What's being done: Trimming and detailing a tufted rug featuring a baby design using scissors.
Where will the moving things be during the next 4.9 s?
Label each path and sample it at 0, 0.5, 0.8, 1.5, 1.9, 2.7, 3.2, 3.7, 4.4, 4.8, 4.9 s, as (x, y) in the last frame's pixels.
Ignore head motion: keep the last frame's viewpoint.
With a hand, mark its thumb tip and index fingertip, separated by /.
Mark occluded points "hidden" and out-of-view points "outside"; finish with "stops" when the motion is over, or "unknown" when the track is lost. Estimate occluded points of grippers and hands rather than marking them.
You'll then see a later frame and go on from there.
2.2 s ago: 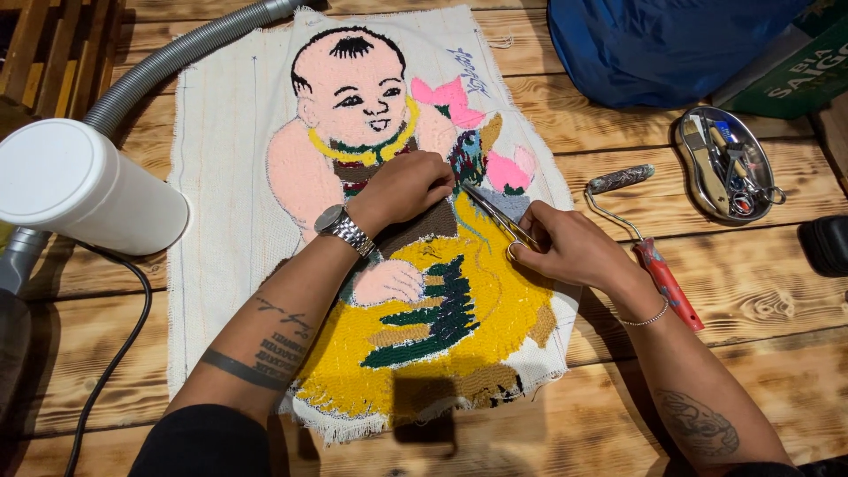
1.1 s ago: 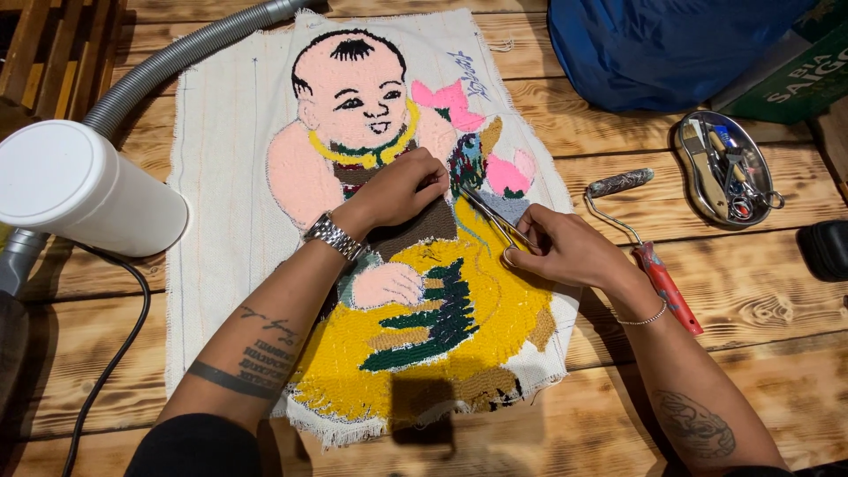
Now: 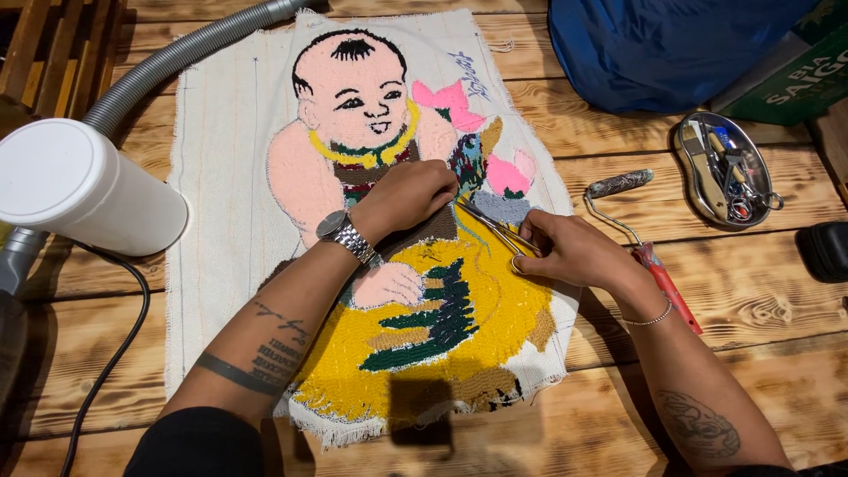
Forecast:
small metal scissors: (498, 229) (495, 228) (494, 228) (523, 215) (518, 212) (474, 209) (475, 206) (493, 208) stops
left hand: (451, 195)/(449, 192) (452, 194)/(445, 192) (452, 193)/(444, 193) (427, 242)/(422, 240) (425, 223)/(421, 216) (429, 178)/(425, 175) (428, 178)/(424, 174) (432, 228)/(429, 224) (443, 181)/(438, 179) stops
right hand: (516, 267)/(530, 244) (511, 265)/(525, 242) (516, 259)/(523, 240) (544, 255)/(549, 237) (538, 252)/(544, 238) (498, 239)/(505, 218) (500, 228)/(501, 215) (514, 243)/(523, 217) (513, 238)/(514, 218) stops

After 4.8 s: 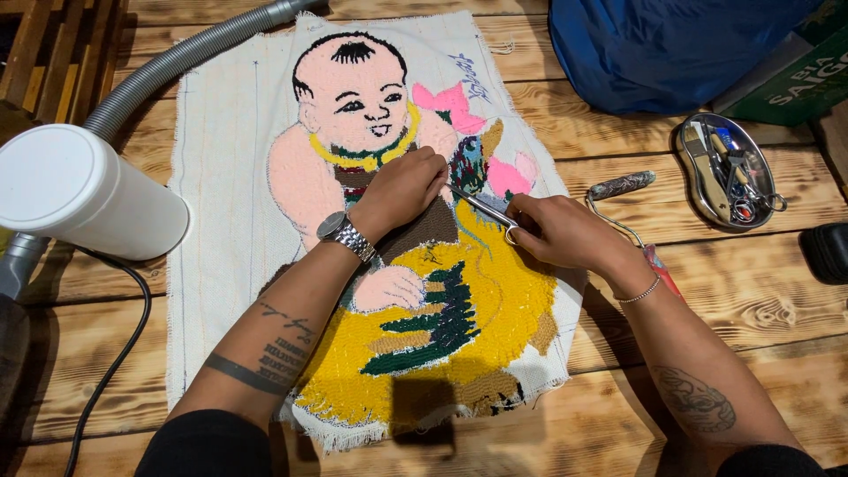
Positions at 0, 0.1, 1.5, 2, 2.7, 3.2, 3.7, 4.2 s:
small metal scissors: (489, 211) (489, 211) (502, 213) (502, 214) (502, 215) (502, 214) (503, 215) (488, 237)
left hand: (444, 179)/(437, 176) (443, 180)/(437, 177) (440, 263)/(438, 247) (417, 228)/(416, 213) (413, 225)/(412, 208) (418, 236)/(411, 229) (418, 251)/(411, 247) (412, 256)/(405, 254)
right hand: (513, 234)/(513, 221) (515, 234)/(515, 221) (527, 243)/(529, 226) (528, 244)/(529, 228) (530, 243)/(530, 228) (530, 244)/(531, 228) (529, 245)/(530, 228) (521, 266)/(519, 249)

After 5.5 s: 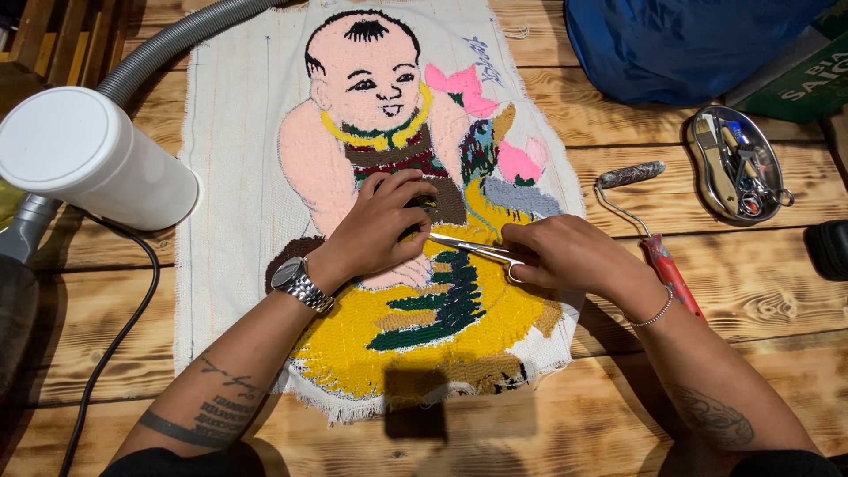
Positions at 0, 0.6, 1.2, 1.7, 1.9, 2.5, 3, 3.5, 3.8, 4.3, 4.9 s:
small metal scissors: (480, 249) (480, 247) (488, 242) (488, 244) (488, 246) (498, 243) (489, 245) stops
left hand: (424, 235)/(418, 233) (421, 233)/(418, 229) (432, 227)/(431, 218) (438, 226)/(434, 221) (439, 225)/(435, 220) (423, 207)/(419, 203) (434, 229)/(430, 224) (436, 225)/(432, 220) stops
right hand: (513, 275)/(519, 254) (514, 270)/(518, 253) (526, 271)/(530, 251) (521, 273)/(528, 253) (520, 274)/(524, 254) (527, 275)/(542, 256) (523, 276)/(533, 256) (519, 276)/(530, 256) (518, 277)/(525, 256) stops

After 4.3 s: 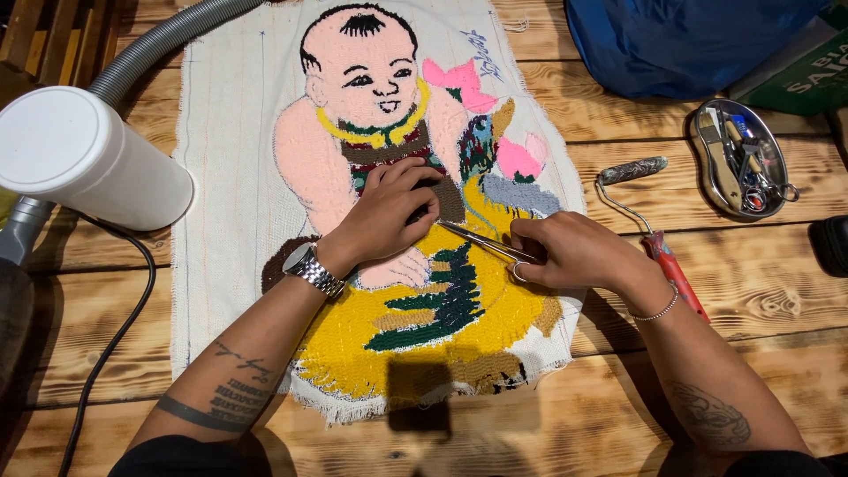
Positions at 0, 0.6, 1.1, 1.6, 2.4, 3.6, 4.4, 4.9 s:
left hand: (432, 218)/(429, 215) (436, 216)/(431, 214) (428, 196)/(424, 192) (441, 217)/(437, 210) (445, 213)/(439, 206) (442, 210)/(436, 207) (445, 213)/(439, 211) (443, 206)/(438, 204)
right hand: (518, 273)/(525, 254) (513, 271)/(522, 252) (522, 273)/(532, 252) (530, 273)/(543, 252) (518, 273)/(526, 252) stops

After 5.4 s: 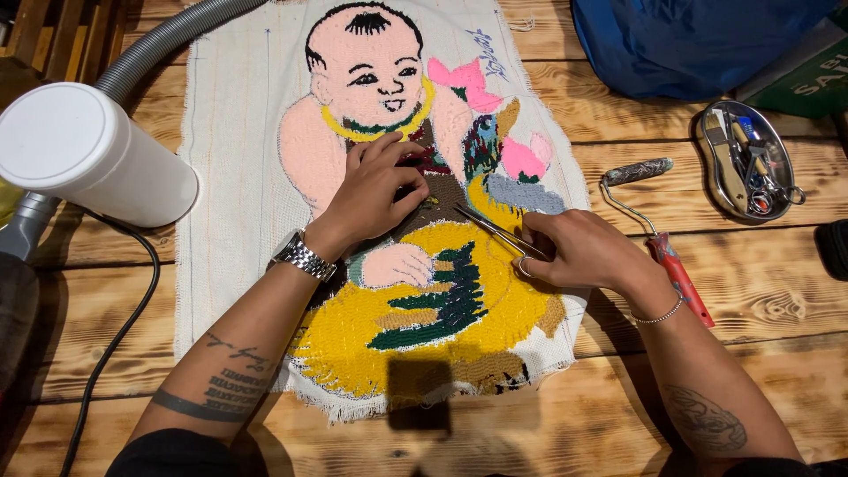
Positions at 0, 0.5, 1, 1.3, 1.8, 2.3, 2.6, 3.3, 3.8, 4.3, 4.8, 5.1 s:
small metal scissors: (501, 233) (497, 221) (501, 214) (496, 211) (489, 223) (483, 203) (479, 197) (438, 191) (445, 206) (439, 122) (432, 127) (427, 130)
left hand: (424, 195)/(420, 193) (374, 174)/(379, 165) (322, 181)/(325, 170) (306, 206)/(305, 195) (371, 203)/(367, 193) (391, 181)/(384, 154) (390, 180)/(387, 160) (451, 189)/(446, 185) (444, 186)/(436, 218) (376, 154)/(375, 147) (384, 163)/(381, 154) (385, 163)/(381, 155)
right hand: (524, 266)/(537, 247) (516, 259)/(535, 240) (516, 259)/(528, 238) (513, 259)/(524, 240) (511, 257)/(519, 242) (504, 239)/(512, 224) (505, 235)/(510, 218) (466, 235)/(465, 212) (443, 178)/(424, 151) (418, 136)/(413, 140) (411, 143)/(408, 146) (407, 147)/(405, 146)

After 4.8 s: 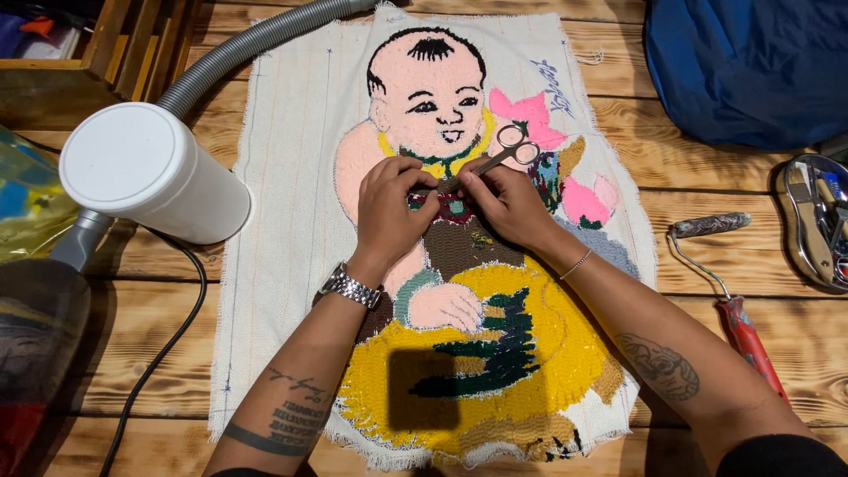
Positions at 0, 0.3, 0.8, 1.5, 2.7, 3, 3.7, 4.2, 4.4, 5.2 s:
left hand: (434, 196)/(432, 186) (434, 196)/(431, 187) (434, 196)/(431, 187) (434, 197)/(432, 186) (434, 196)/(432, 186) (434, 197)/(432, 186) (434, 197)/(432, 186) (434, 197)/(432, 186) (435, 197)/(431, 188) (435, 212)/(419, 172)

